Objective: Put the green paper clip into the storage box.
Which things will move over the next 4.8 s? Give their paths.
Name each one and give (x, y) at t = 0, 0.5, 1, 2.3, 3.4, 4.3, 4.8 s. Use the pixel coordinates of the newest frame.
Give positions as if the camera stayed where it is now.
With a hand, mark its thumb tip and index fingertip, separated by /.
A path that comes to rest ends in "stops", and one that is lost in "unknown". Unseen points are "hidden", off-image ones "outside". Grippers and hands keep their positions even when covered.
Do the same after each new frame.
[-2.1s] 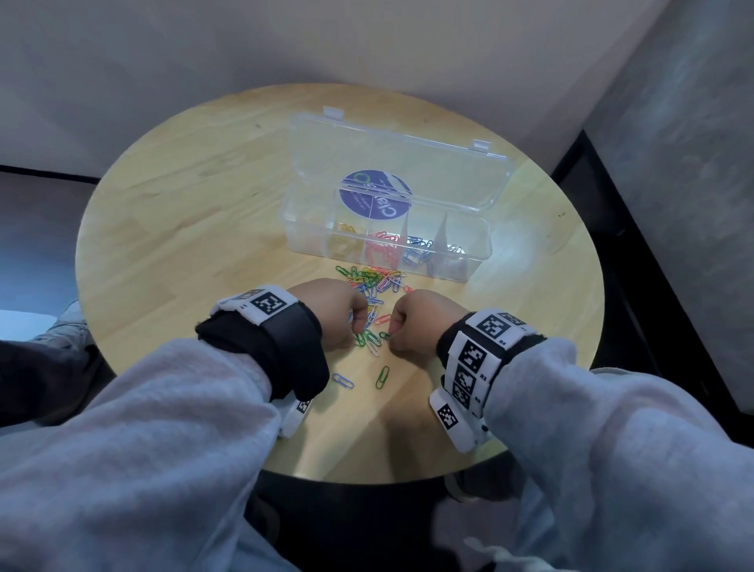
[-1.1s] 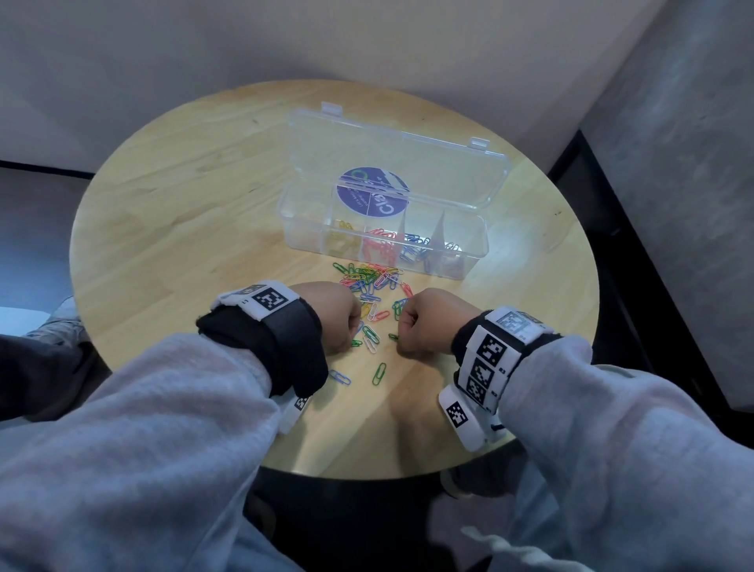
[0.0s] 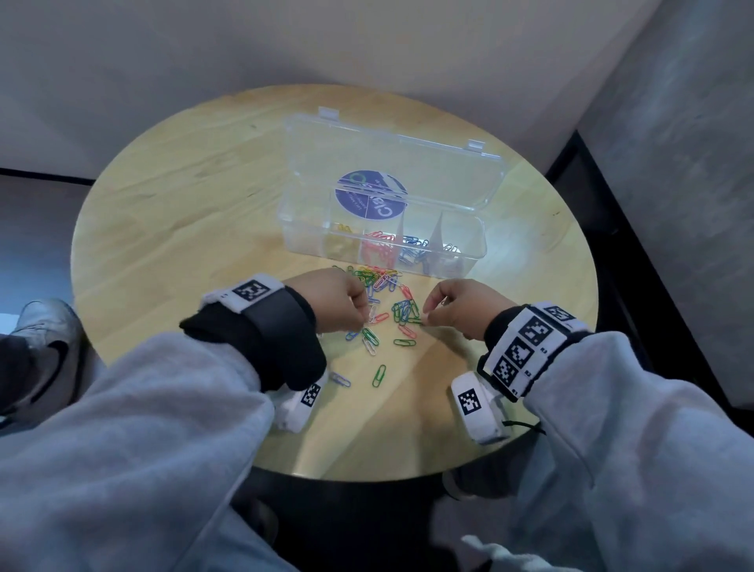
left hand: (359, 318)/(365, 319) (369, 331)/(377, 327) (365, 331)/(366, 329) (374, 304)/(370, 299) (380, 369)/(366, 357) (358, 368)/(356, 366) (336, 280)/(330, 271)
right hand: (424, 318)/(428, 315) (426, 308)/(442, 309) (408, 318)/(414, 306) (421, 319)/(433, 312) (395, 309)/(418, 314) (387, 308)/(417, 315) (403, 325)/(419, 322)

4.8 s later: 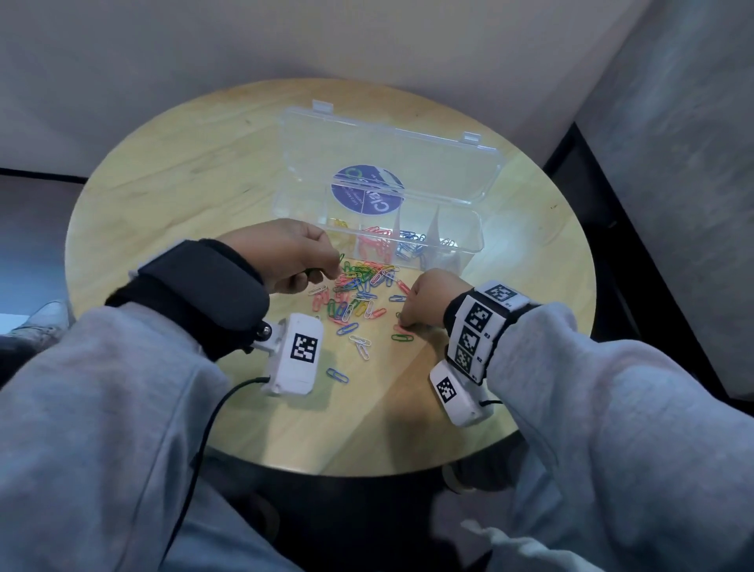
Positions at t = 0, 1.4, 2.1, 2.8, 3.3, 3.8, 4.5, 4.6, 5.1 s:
bunch of green paper clips: (313, 274) (277, 203) hidden hidden hidden hidden hidden hidden hidden
left hand: (332, 276)/(325, 267) (236, 139)/(291, 185) (316, 172)/(325, 192) (334, 314)/(330, 298) (331, 317)/(326, 315) (333, 312)/(339, 309) (336, 321)/(337, 320) (332, 325)/(329, 320) (328, 321)/(329, 318)
right hand: (400, 320)/(416, 317) (350, 181)/(330, 182) (365, 216)/(358, 215) (402, 337)/(394, 336) (406, 318)/(405, 314) (409, 297)/(399, 298) (364, 299)/(346, 295) (364, 301)/(349, 297) (381, 317)/(381, 316)

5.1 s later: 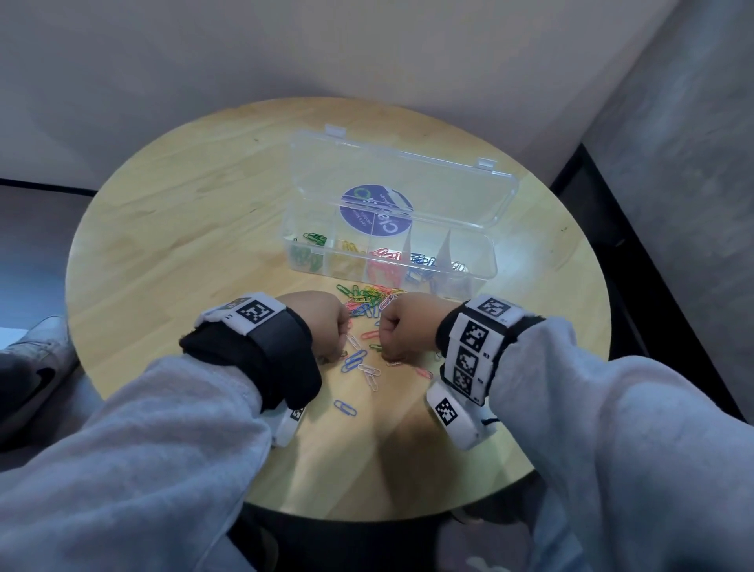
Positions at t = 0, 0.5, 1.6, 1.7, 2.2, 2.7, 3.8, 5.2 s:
left hand: (335, 348)/(337, 346) (326, 278)/(351, 269) (348, 312)/(352, 304) (346, 311)/(349, 306) (340, 307)/(343, 300) (329, 297)/(346, 296) (342, 301)/(338, 302) (356, 311)/(356, 309)
right hand: (390, 345)/(391, 345) (409, 311)/(392, 307) (380, 312)/(386, 310) (375, 316)/(381, 310) (378, 316)/(377, 318) (369, 308)/(364, 290) (381, 341)/(383, 335) (419, 314)/(420, 315)

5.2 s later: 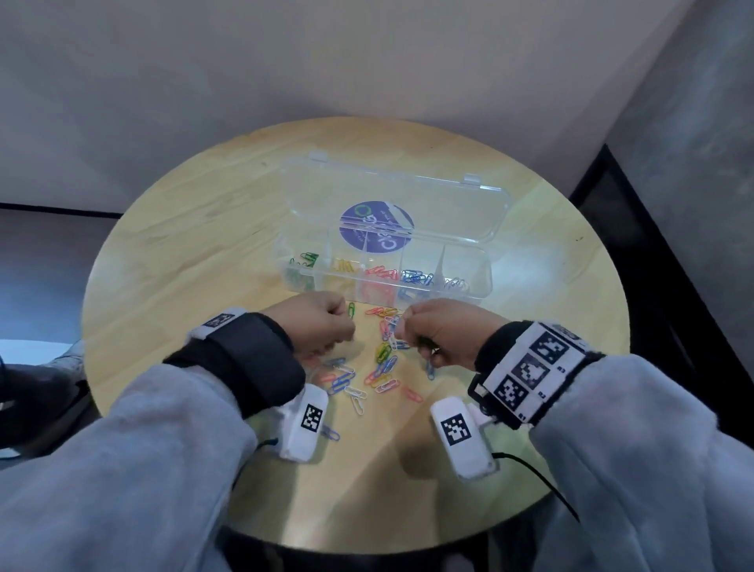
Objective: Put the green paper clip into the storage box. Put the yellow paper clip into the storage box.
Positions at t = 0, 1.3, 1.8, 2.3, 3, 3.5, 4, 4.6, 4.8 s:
bunch of green paper clips: hidden hidden (310, 285) (253, 252) hidden hidden hidden hidden hidden
bunch of green paper clips: (429, 346) hidden (432, 321) (351, 258) hidden hidden hidden hidden hidden
left hand: (343, 332)/(340, 331) (350, 332)/(348, 334) (303, 302)/(294, 289) (256, 217)/(272, 226) (318, 231)/(317, 236) (325, 332)/(329, 317) (337, 333)/(328, 330) (337, 350)/(336, 345) (348, 352)/(344, 343)
right hand: (406, 336)/(405, 337) (437, 320)/(455, 317) (414, 316)/(398, 314) (347, 247)/(336, 241) (366, 231)/(353, 227) (410, 339)/(392, 307) (404, 344)/(383, 326) (423, 343)/(412, 344) (426, 358)/(425, 362)

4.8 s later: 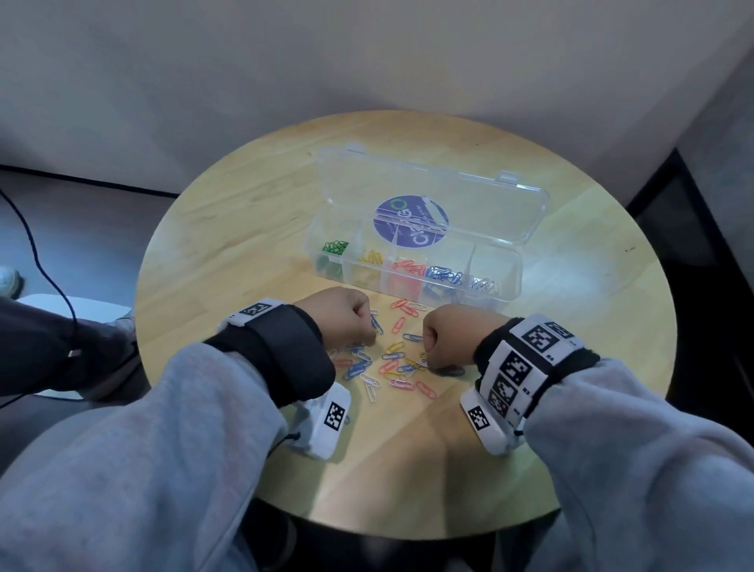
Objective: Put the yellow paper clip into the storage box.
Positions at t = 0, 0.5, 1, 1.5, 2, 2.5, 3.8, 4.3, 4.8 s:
bunch of yellow paper clips: hidden hidden (449, 362) (465, 344) hidden hidden (463, 315) (463, 320) (439, 316)
left hand: (366, 340)/(362, 330) (380, 328)/(383, 337) (380, 329)/(382, 331) (392, 340)/(391, 331) (385, 348)/(384, 341) (352, 313)/(370, 299) (371, 358)/(368, 358) (380, 376)/(388, 371) (364, 311)/(363, 314)
right hand: (444, 355)/(442, 359) (452, 334)/(438, 336) (441, 355)/(446, 362) (451, 332)/(459, 335) (418, 365)/(433, 354) (425, 362)/(424, 365) (449, 307)/(434, 308) (450, 310)/(434, 313) (442, 313)/(419, 307)

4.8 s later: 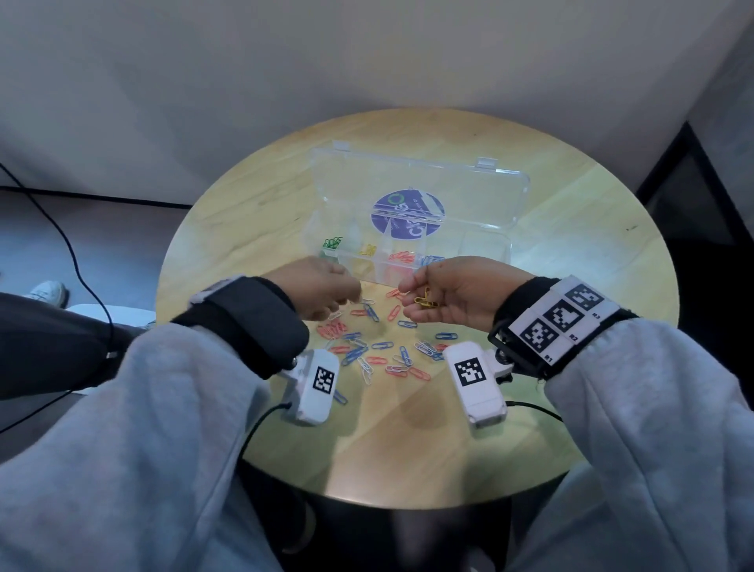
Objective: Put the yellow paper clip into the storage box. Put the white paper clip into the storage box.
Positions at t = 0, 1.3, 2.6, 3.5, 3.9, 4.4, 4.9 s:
left hand: (355, 298)/(351, 301) (348, 191)/(362, 197) (325, 323)/(316, 321) (324, 344)/(315, 344) (337, 348)/(323, 346) (338, 334)/(325, 332) (342, 301)/(344, 305)
right hand: (428, 297)/(404, 292) (367, 235)/(360, 214) (443, 353)/(435, 352) (426, 342)/(440, 339) (420, 356)/(436, 350) (427, 349)/(436, 351) (412, 299)/(414, 306)

